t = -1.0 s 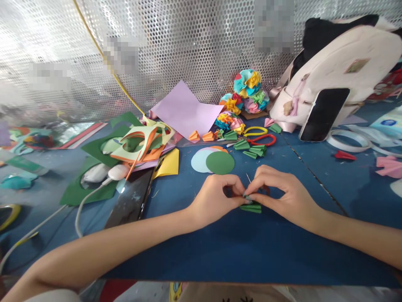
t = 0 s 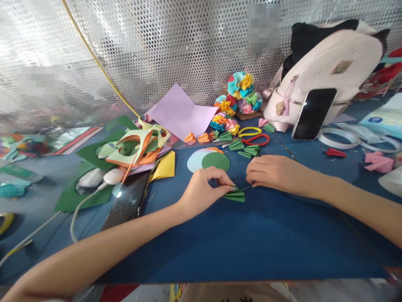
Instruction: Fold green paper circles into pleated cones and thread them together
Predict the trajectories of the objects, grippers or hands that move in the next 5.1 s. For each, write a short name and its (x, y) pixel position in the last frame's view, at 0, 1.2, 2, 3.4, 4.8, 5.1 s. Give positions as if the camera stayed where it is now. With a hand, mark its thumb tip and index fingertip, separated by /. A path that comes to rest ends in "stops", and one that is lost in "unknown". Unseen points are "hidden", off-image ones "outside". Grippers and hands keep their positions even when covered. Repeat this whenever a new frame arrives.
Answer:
left hand: (231, 186)/(233, 188) (235, 188)/(235, 187) (237, 190)/(237, 193) (239, 195)/(235, 196) (235, 193)/(238, 195) (235, 195)/(235, 197)
right hand: (251, 184)/(252, 183) (251, 182)/(247, 186) (251, 186)/(245, 190) (243, 191)/(242, 191) (245, 190)/(244, 196) (245, 192)/(243, 194)

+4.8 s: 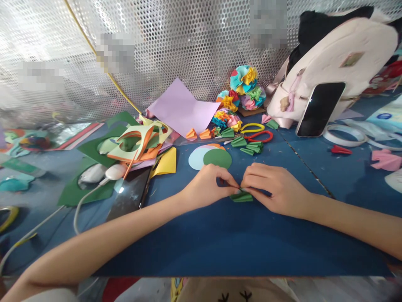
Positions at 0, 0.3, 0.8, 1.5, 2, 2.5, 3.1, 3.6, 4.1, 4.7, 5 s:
green pleated paper cone cluster: (242, 195) (241, 195) (242, 196) (239, 185) (235, 177) (240, 177) (246, 204) (247, 199) (243, 191) stops
left hand: (237, 190)/(240, 191) (238, 191)/(237, 194) (237, 191)/(239, 194) (234, 182)/(237, 185) (226, 181)/(227, 183) (238, 181)/(231, 182) (242, 198)/(243, 194) (237, 198)/(243, 196) (237, 191)/(241, 188) (243, 191)/(242, 187) (241, 191)/(247, 183)
right hand: (247, 186)/(246, 193) (247, 188)/(245, 191) (249, 189)/(245, 190) (252, 180)/(248, 181) (253, 171)/(251, 170) (251, 183)/(249, 181) (252, 193)/(248, 199) (253, 189)/(249, 187) (250, 187)/(250, 186) (248, 187)/(256, 189) (248, 186)/(258, 189)

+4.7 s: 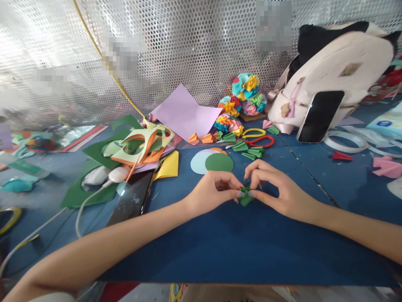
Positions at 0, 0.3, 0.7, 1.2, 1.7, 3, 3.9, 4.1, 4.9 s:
green pleated paper cone cluster: (245, 196) (248, 196) (246, 197) (245, 194) (238, 195) (243, 204) stops
threaded sewing needle: hidden hidden hidden hidden (253, 184) (250, 193) (246, 192) stops
left hand: (246, 195)/(244, 192) (244, 196)/(250, 188) (246, 195)/(245, 187) (241, 189)/(243, 187) (236, 182)/(245, 179) (242, 192)/(245, 194) (242, 195)/(239, 196) (242, 195)/(241, 197) (243, 195)/(244, 196)
right hand: (251, 191)/(258, 194) (251, 190)/(260, 194) (251, 192)/(259, 195) (249, 191)/(256, 194) (260, 179)/(260, 178) (258, 191)/(256, 194) (255, 188)/(254, 191) (250, 190)/(248, 191) (252, 190)/(250, 193)

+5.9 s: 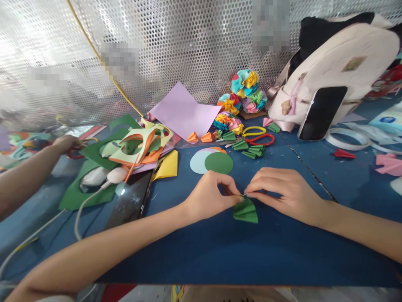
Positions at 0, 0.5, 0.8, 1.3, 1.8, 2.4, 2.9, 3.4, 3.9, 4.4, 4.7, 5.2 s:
green pleated paper cone cluster: (246, 210) (243, 209) (242, 205) (243, 200) (243, 198) (242, 199) (243, 193) (243, 186) (247, 188) (244, 184) (242, 189) (239, 202)
threaded sewing needle: (245, 195) hidden hidden hidden hidden hidden (248, 186) hidden hidden hidden hidden hidden
left hand: (241, 198)/(239, 202) (244, 200)/(237, 200) (239, 194)/(242, 198) (242, 197)/(240, 198) (238, 195)/(237, 198) (239, 193)/(241, 198) (237, 188)/(240, 192) (231, 186)/(237, 186) (235, 191)/(243, 184) (238, 190)/(246, 176) (238, 187)/(245, 176) (234, 183)/(243, 173)
right hand: (252, 193)/(249, 195) (247, 195)/(246, 201) (248, 191)/(246, 195) (250, 192)/(246, 198) (248, 192)/(246, 195) (250, 190)/(247, 193) (255, 182)/(255, 186) (257, 177)/(253, 177) (256, 190)/(255, 190) (252, 185)/(249, 184) (254, 185)/(247, 177) (251, 193)/(251, 192)

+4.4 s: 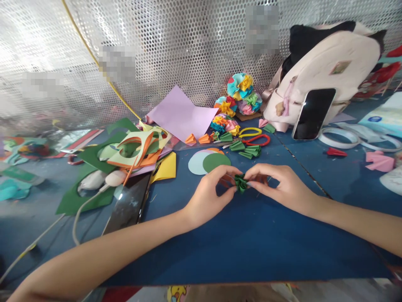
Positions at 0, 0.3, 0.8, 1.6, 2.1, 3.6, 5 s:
green pleated paper cone cluster: (241, 183) (239, 187) (236, 200) (238, 201) (243, 202) (239, 192) (237, 201)
green pleated paper cone: (246, 154) (246, 154) (246, 154) (246, 154) (246, 154) (247, 179) (241, 194)
left hand: (235, 188)/(242, 175) (236, 186)/(242, 175) (231, 182)/(239, 172) (235, 201)/(234, 198) (240, 201)/(233, 201) (229, 191)/(234, 191) (232, 194)/(239, 195)
right hand: (249, 184)/(246, 183) (250, 183)/(244, 176) (248, 191)/(247, 190) (251, 181)/(249, 182) (258, 157)/(245, 154) (257, 178)/(252, 177) (253, 200)/(242, 201)

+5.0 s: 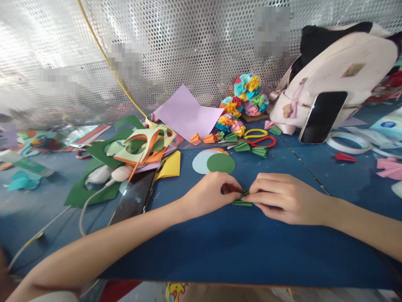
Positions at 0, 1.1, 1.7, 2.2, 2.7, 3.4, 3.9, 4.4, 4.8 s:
green pleated paper cone cluster: (241, 201) (243, 204) (244, 206) (245, 205) (245, 206) (251, 203) (250, 193) (249, 197) (250, 197)
green pleated paper cone: (246, 195) (246, 198) (244, 201) (245, 201) (246, 201) (248, 197) (251, 188) (251, 192) (246, 192)
left hand: (237, 195)/(243, 196) (237, 198)/(244, 198) (235, 201)/(243, 200) (233, 202)/(243, 200) (238, 202)/(243, 201) (239, 199)/(243, 198) (243, 196)/(248, 197) (245, 190)/(247, 191) (249, 197)/(252, 194)
right hand: (258, 201)/(246, 202) (254, 197)/(250, 194) (254, 200)/(250, 201) (256, 198)/(257, 203) (257, 199)/(263, 208) (254, 199)/(261, 200) (254, 191)/(261, 194) (251, 194)/(263, 197) (251, 196)/(263, 196)

